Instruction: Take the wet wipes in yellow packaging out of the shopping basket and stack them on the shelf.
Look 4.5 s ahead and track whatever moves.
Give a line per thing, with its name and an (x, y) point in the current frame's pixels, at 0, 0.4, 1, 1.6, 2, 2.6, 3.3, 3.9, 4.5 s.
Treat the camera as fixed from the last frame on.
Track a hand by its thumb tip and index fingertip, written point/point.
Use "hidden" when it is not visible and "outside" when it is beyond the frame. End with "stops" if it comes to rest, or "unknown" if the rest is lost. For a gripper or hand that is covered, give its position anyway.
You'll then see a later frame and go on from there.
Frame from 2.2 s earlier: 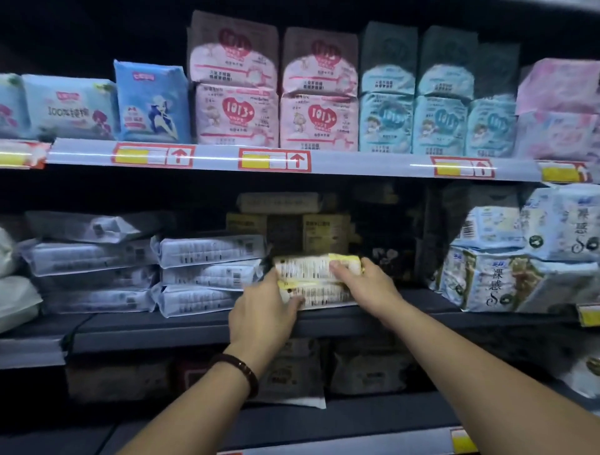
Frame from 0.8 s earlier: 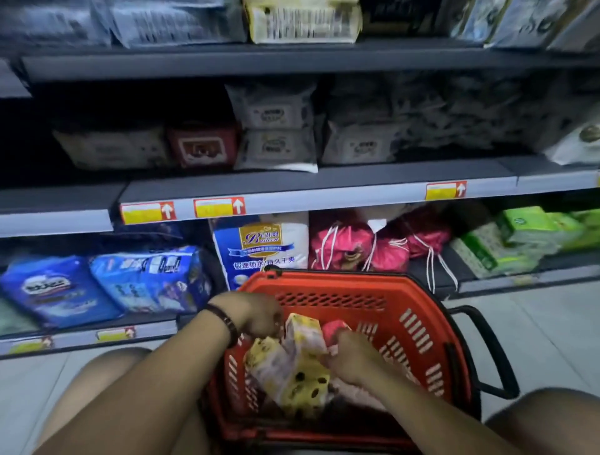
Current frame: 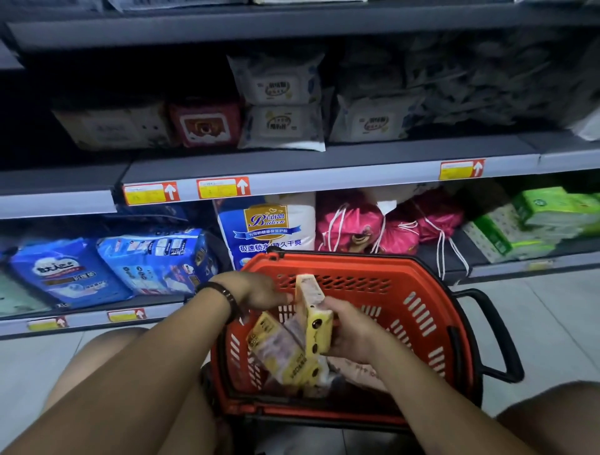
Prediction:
yellow wet wipes pack: (312, 317) (313, 270) (278, 268) (281, 268) (275, 257) (319, 259) (341, 241) (364, 266) (366, 280)
yellow wet wipes pack: (279, 351) (279, 351) (277, 348) (275, 349) (319, 294) (365, 234) (381, 206) (379, 187) (356, 228)
left hand: (296, 295)/(275, 300) (310, 298)/(307, 274) (269, 278)/(270, 250) (270, 278)/(273, 248) (264, 270)/(264, 242) (335, 278)/(312, 207) (336, 259)/(301, 165) (350, 279)/(344, 216) (353, 250)/(329, 191)
right hand: (314, 309)/(308, 318) (291, 306)/(300, 280) (292, 371)/(313, 355) (282, 373)/(294, 362) (329, 289)/(323, 297) (350, 247)/(352, 248) (438, 182)/(412, 188) (350, 222)/(403, 151) (357, 239)/(362, 197)

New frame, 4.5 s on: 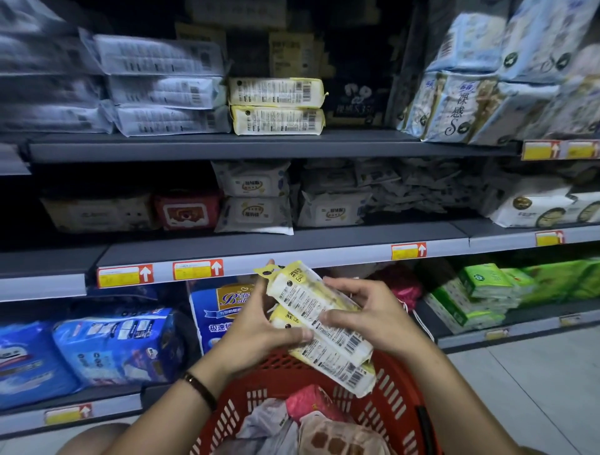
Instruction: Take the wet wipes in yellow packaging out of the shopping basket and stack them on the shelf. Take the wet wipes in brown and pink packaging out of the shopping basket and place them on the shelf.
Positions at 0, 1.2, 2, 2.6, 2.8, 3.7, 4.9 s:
yellow wet wipes pack: (328, 361) (294, 193) (289, 68) stops
yellow wet wipes pack: (316, 311) (294, 144) (283, 31) stops
brown wet wipes pack: (342, 439) (342, 439) (342, 439) (342, 439) (342, 439) (334, 446) (210, 256)
left hand: (314, 332)/(294, 276) (282, 176)/(223, 124) (274, 38)/(234, 56) (276, 152)/(273, 150) (291, 304)/(286, 303) (292, 409)/(287, 395) (147, 251)/(135, 251)
right hand: (317, 321)/(321, 281) (338, 164)/(343, 169) (320, 22)/(327, 61) (336, 116)/(335, 127) (331, 288)/(333, 294) outside/(356, 429) (228, 278)/(250, 235)

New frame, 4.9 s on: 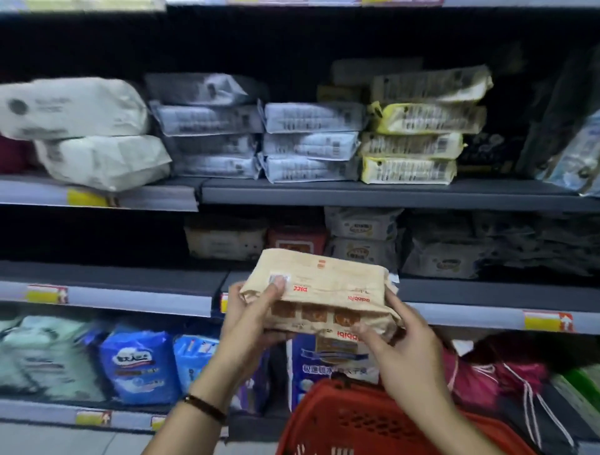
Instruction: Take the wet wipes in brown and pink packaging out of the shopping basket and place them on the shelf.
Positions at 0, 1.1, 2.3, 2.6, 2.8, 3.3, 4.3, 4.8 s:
brown wet wipes pack: (321, 295) (204, 263) (200, 260) stops
pink wet wipes pack: hidden hidden outside outside (404, 454) (372, 347) (292, 269) (294, 272)
left hand: (286, 288)/(268, 284) (243, 282)/(220, 263) (413, 453)/(398, 436) outside/(385, 433) outside/(368, 418) (362, 342)/(351, 334) (286, 287)/(263, 265) outside
right hand: (354, 325)/(377, 283) (297, 287)/(295, 275) outside outside outside/(410, 438) (389, 383)/(415, 333) (308, 283)/(319, 256) outside

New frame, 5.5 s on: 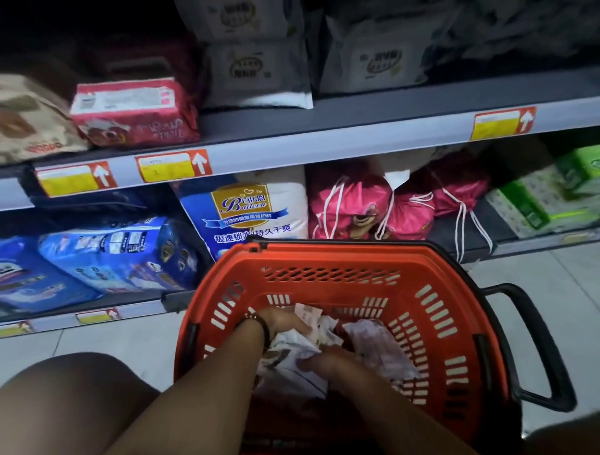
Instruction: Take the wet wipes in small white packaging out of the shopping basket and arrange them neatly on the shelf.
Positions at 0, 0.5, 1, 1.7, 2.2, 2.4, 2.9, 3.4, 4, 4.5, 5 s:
small white wet wipes pack: (309, 326) (278, 312) (286, 227) (274, 202) (276, 198) (284, 184) (296, 191) (153, 129) (148, 117) (221, 104) (273, 89)
small white wet wipes pack: (292, 366) (350, 335) (383, 218) (334, 220) (349, 200) (351, 181) (363, 209) (264, 70) (250, 93) (287, 71) hidden
left hand: (307, 332)/(306, 318) (293, 279)/(284, 293) (289, 203)/(298, 199) (312, 187)/(314, 174) (306, 194)/(309, 187) (302, 178)/(294, 158) (313, 227)/(299, 158) (179, 159)/(121, 94) (167, 150)/(111, 86) (223, 127)/(194, 64) (254, 99)/(248, 47)
right hand: (297, 356)/(313, 353) (360, 328)/(367, 317) (400, 239)/(402, 198) (339, 275)/(358, 151) (351, 245)/(377, 164) (359, 217)/(367, 169) (363, 235)/(365, 198) (233, 75)/(322, 26) (243, 99)/(279, 62) (265, 80)/(265, 35) (303, 78)/(322, 85)

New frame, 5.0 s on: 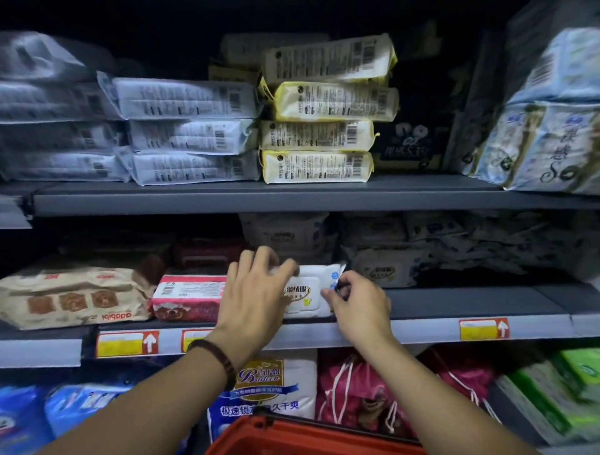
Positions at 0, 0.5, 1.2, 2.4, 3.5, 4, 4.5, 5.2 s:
small white wet wipes pack: hidden hidden outside outside (294, 370) (304, 353) (330, 373) (347, 372)
small white wet wipes pack: hidden hidden outside outside (346, 424) (366, 379) (379, 311) (380, 283)
left hand: (288, 299)/(290, 269) (290, 344)/(295, 306) outside (310, 450)/(309, 417) (339, 395)/(317, 370) (341, 381)/(325, 347) (339, 353)/(333, 330) (338, 358)/(335, 343)
right hand: (324, 285)/(338, 292) (350, 328)/(352, 324) outside outside/(417, 449) (382, 393)/(412, 403) (342, 376)/(383, 394) (358, 313)/(406, 313) (378, 287)/(410, 273)

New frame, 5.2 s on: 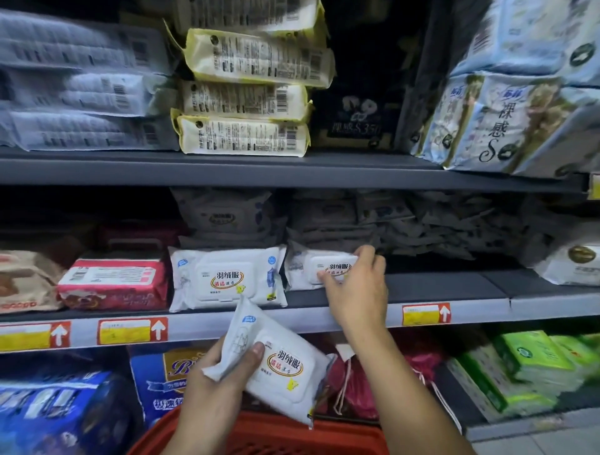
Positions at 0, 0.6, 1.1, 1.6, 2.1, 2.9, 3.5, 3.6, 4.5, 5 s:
small white wet wipes pack: (274, 362) (340, 259) (344, 276) (339, 276) stops
small white wet wipes pack: hidden hidden hidden outside outside outside outside (232, 454) (214, 391) (228, 361)
small white wet wipes pack: outside outside outside outside outside outside (286, 415) (297, 403) (328, 364) (319, 373)
left hand: (265, 347)/(262, 332) (316, 254)/(323, 247) (315, 308)/(332, 265) (303, 376)/(305, 330) outside outside (255, 377)/(283, 400) (250, 384)/(286, 394) (251, 359)/(269, 354) (279, 385)/(259, 345)
right hand: (320, 272)/(354, 257) (364, 270)/(365, 264) (367, 276)/(376, 268) (351, 303)/(358, 298) outside outside (284, 442)/(287, 425) (302, 431)/(306, 412) (323, 397)/(358, 353) (280, 421)/(353, 334)

